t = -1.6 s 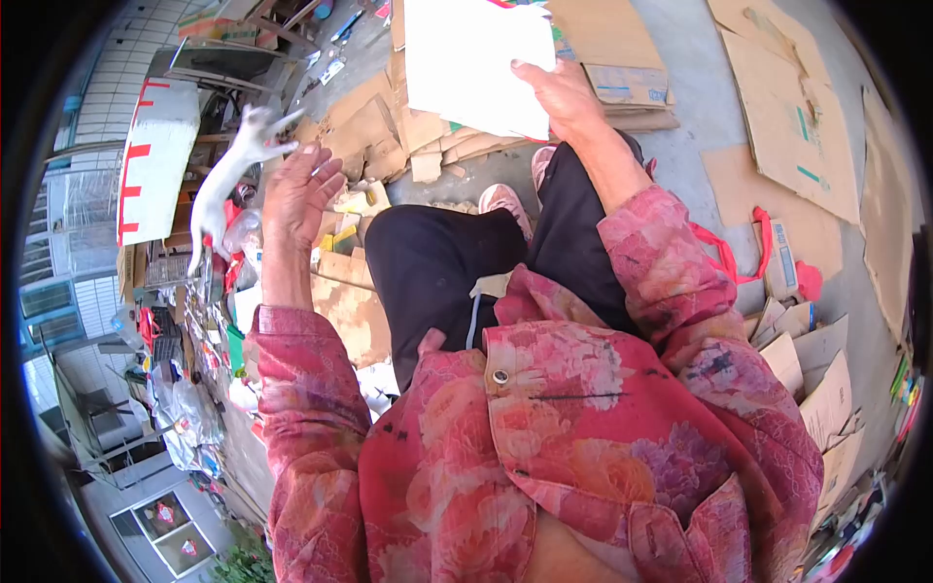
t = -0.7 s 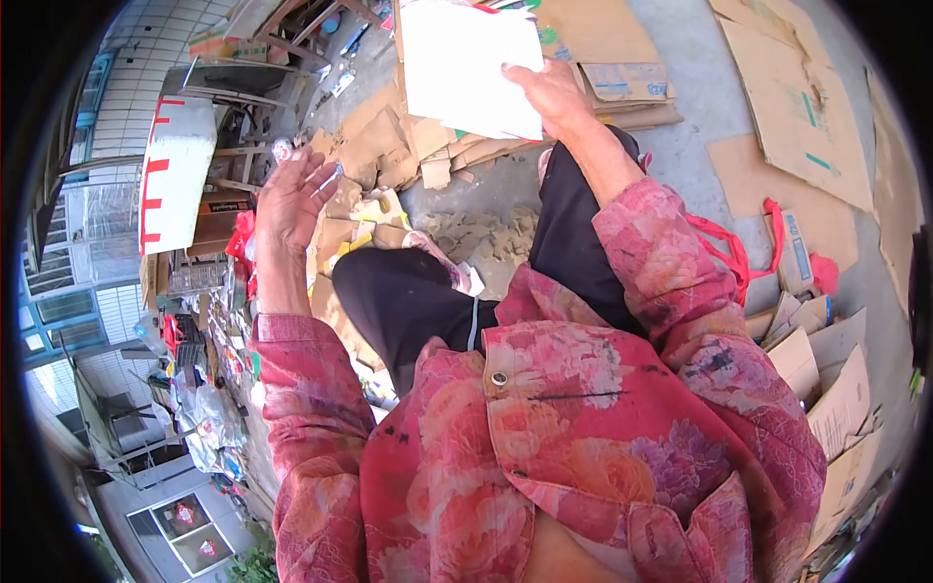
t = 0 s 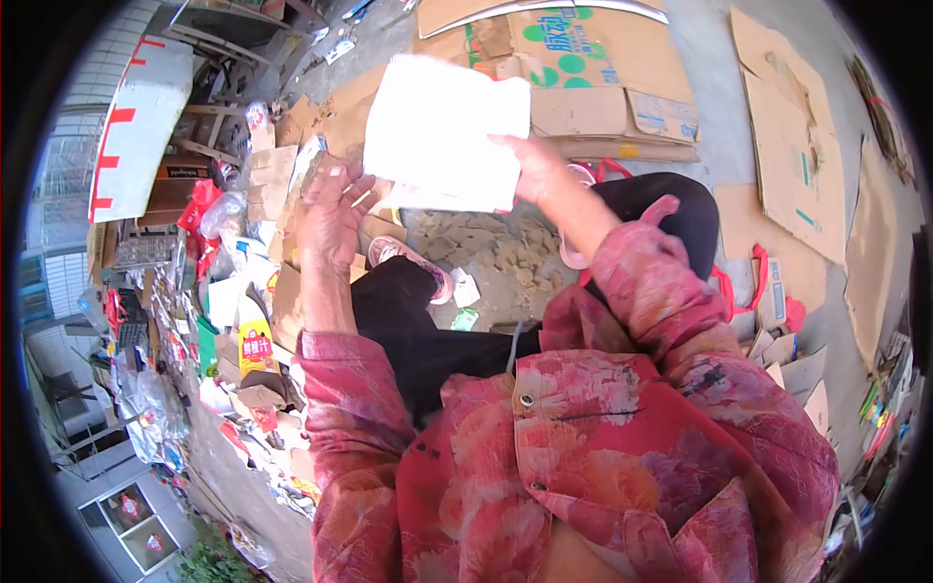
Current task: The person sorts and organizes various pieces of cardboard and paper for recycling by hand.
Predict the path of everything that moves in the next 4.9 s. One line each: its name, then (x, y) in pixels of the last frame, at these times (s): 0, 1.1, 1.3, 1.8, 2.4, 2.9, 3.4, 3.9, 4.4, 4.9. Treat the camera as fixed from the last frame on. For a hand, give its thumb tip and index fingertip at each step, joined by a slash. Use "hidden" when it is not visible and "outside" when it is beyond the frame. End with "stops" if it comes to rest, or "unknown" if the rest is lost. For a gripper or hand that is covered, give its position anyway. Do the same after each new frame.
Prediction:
white and red paper bag: (445, 134) (452, 241) (501, 263) (504, 266) (519, 313) (497, 302) (494, 309) (504, 322) (500, 197) (733, 98)
left hand: (337, 169)/(348, 164) (303, 192)/(313, 182) (310, 178)/(320, 169) (327, 177)/(334, 170) (320, 184)/(329, 177) (314, 205)/(325, 192) (313, 207)/(325, 193) (319, 209)/(328, 201) (359, 189)/(365, 186) (412, 115)/(406, 115)
right hand: (486, 136)/(477, 131) (460, 233)/(468, 224) (513, 258)/(523, 244) (519, 252)/(529, 214) (499, 296)/(498, 299) (465, 294)/(465, 291) (456, 323)/(462, 321) (467, 331)/(472, 323) (509, 171)/(505, 151) (770, 115)/(764, 101)

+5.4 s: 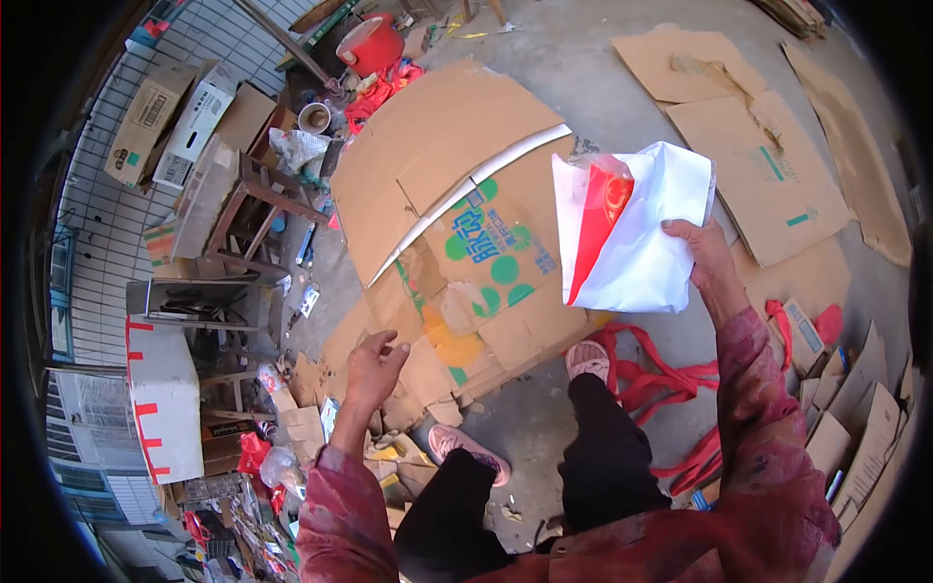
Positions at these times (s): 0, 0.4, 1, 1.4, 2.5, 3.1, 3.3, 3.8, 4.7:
white and red paper bag: (633, 230) (558, 260) (553, 260) (541, 197) (399, 176) hidden hidden hidden hidden
folded brown cardboard with white printed inside: (434, 153) (443, 149) (450, 143) (377, 140) (345, 158) (443, 141) (447, 143) (448, 145) (436, 157)
left hand: (405, 345)/(392, 332) (460, 199)/(444, 184) (455, 157)/(450, 150) (345, 136)/(342, 141) (272, 163)/(275, 166) (463, 168)/(456, 148) (416, 176)/(405, 162) (436, 185)/(429, 169) unknown
right hand: (667, 226)/(664, 206) (580, 257)/(585, 245) (579, 257)/(583, 244) (572, 189)/(573, 176) (419, 191)/(435, 194) (467, 218)/(465, 220) (474, 219)/(473, 223) (444, 158)/(442, 132) (459, 181)/(460, 157)

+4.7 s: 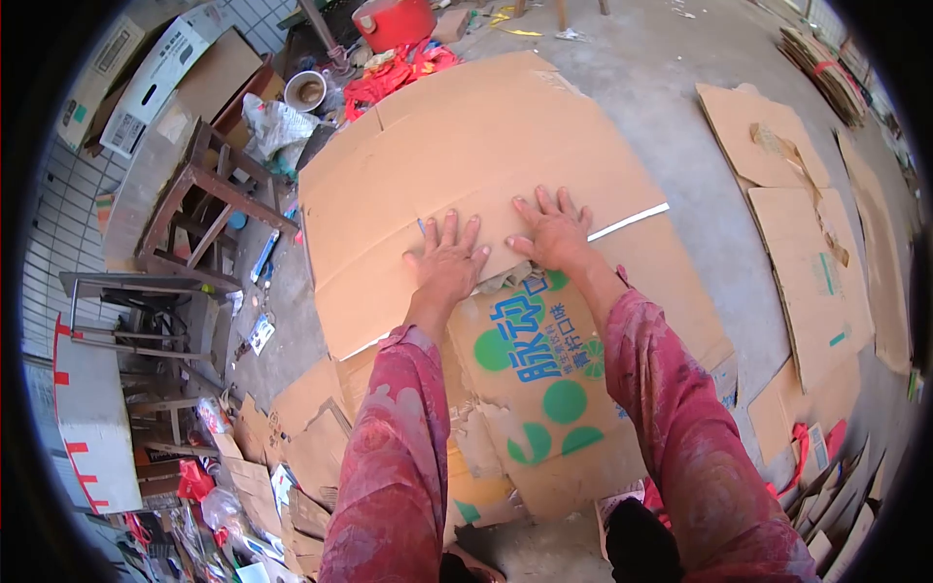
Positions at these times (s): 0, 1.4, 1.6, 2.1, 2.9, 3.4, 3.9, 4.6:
folded brown cardboard with white printed inside: (466, 182) (444, 169) stops
right hand: (516, 244)/(522, 203) (736, 561)/(755, 529) (762, 582)/(785, 543) unknown

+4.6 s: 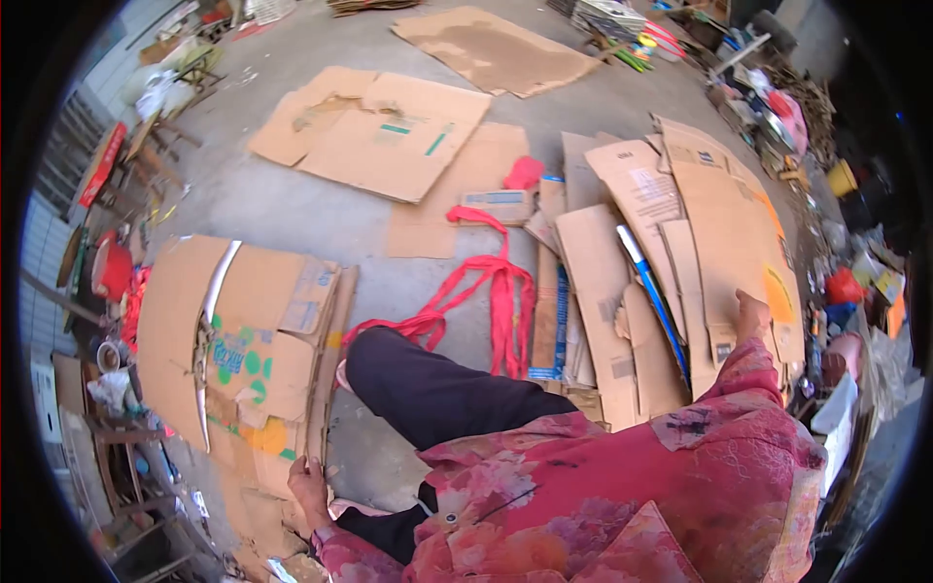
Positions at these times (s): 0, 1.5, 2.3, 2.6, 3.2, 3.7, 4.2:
flattened orange-printed juice carton: (733, 240) (740, 238) (746, 171) (661, 91) (209, 156) (177, 290) (230, 354)
left hand: (311, 459)/(302, 456) (326, 470)/(316, 466) (326, 466)/(316, 458) (321, 468)/(311, 462) (317, 468)/(308, 466) (320, 473)/(312, 471) (331, 482)/(319, 476)
right hand: (735, 291)/(748, 301) (683, 264)/(710, 249) (749, 160)/(748, 162) (701, 48)/(707, 51) outside (229, 136)/(235, 136) (381, 332)/(385, 322)

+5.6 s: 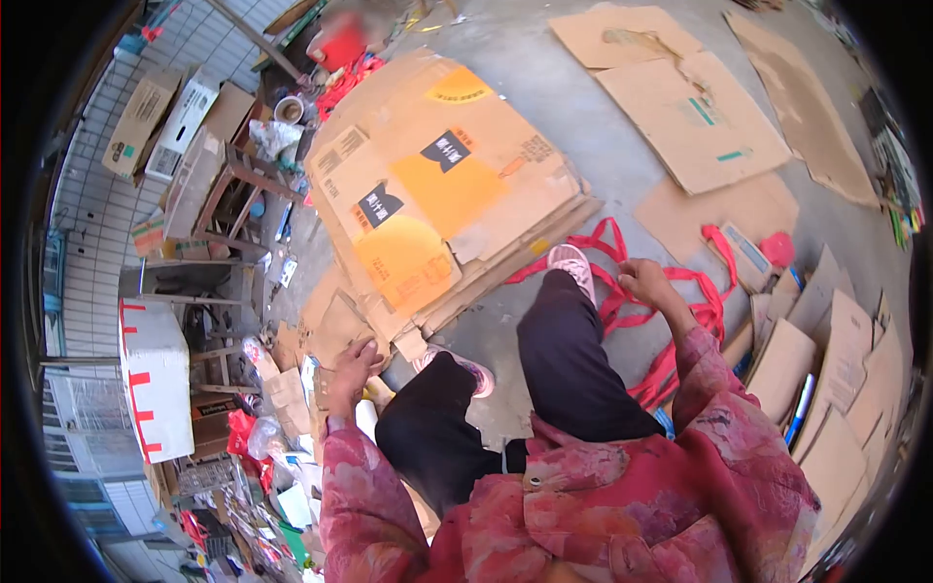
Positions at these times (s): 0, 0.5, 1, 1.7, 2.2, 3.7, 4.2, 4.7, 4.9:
flattened orange-printed juice carton: (434, 187) (434, 187) (445, 188) (450, 177) (452, 185) (443, 188) (454, 184) (446, 162) (436, 153)
left hand: (373, 343)/(372, 340) (372, 297)/(379, 300) (363, 273)/(372, 267) (352, 237)/(358, 232) (377, 288)/(376, 287) (407, 291)/(404, 296) (405, 259)/(405, 251) (368, 189)/(364, 176) (350, 143)/(350, 139)
right hand: (622, 277)/(623, 270) (548, 242)/(546, 239) (541, 225)/(541, 221) (535, 172)/(522, 173) (529, 231)/(522, 219) (528, 230)/(522, 221) (529, 224)/(525, 216) (535, 180)/(527, 180) (532, 175)/(521, 173)

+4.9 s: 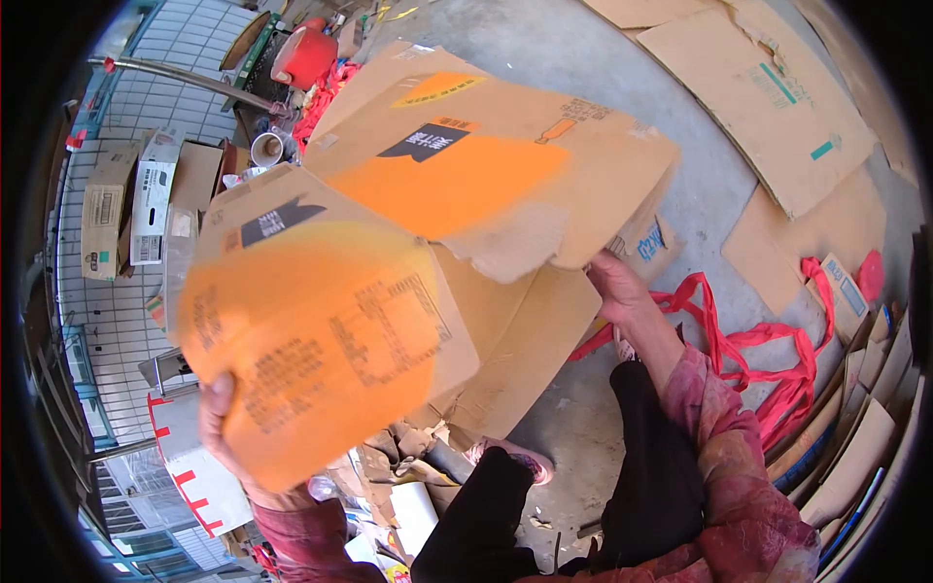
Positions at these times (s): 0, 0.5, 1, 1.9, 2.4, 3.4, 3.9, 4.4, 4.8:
folded brown cardboard with white printed inside: (372, 76) (372, 76) (372, 76) (372, 76) (405, 126) (389, 111) (468, 250) (460, 250) (430, 269)
flattened orange-printed juice carton: (415, 233) (386, 224) (541, 203) (734, 178) (714, 210) (707, 217) (706, 226) (731, 215) (717, 228)
left hand: (217, 380)/(230, 334) (177, 120)/(176, 75) (894, 411)/(914, 299) (463, 188)/(429, 153) (467, 171)/(449, 123) (393, 144)/(392, 119) (489, 373)/(497, 338) (506, 392)/(506, 352) (386, 577)/(371, 568)
right hand: (584, 245)/(564, 234) (563, 227)/(538, 224) (630, 213)/(589, 208) (821, 282)/(805, 263) (803, 287)/(789, 272) (802, 298)/(789, 284) (808, 293)/(794, 277) (800, 294)/(786, 283) (739, 384)/(740, 377)

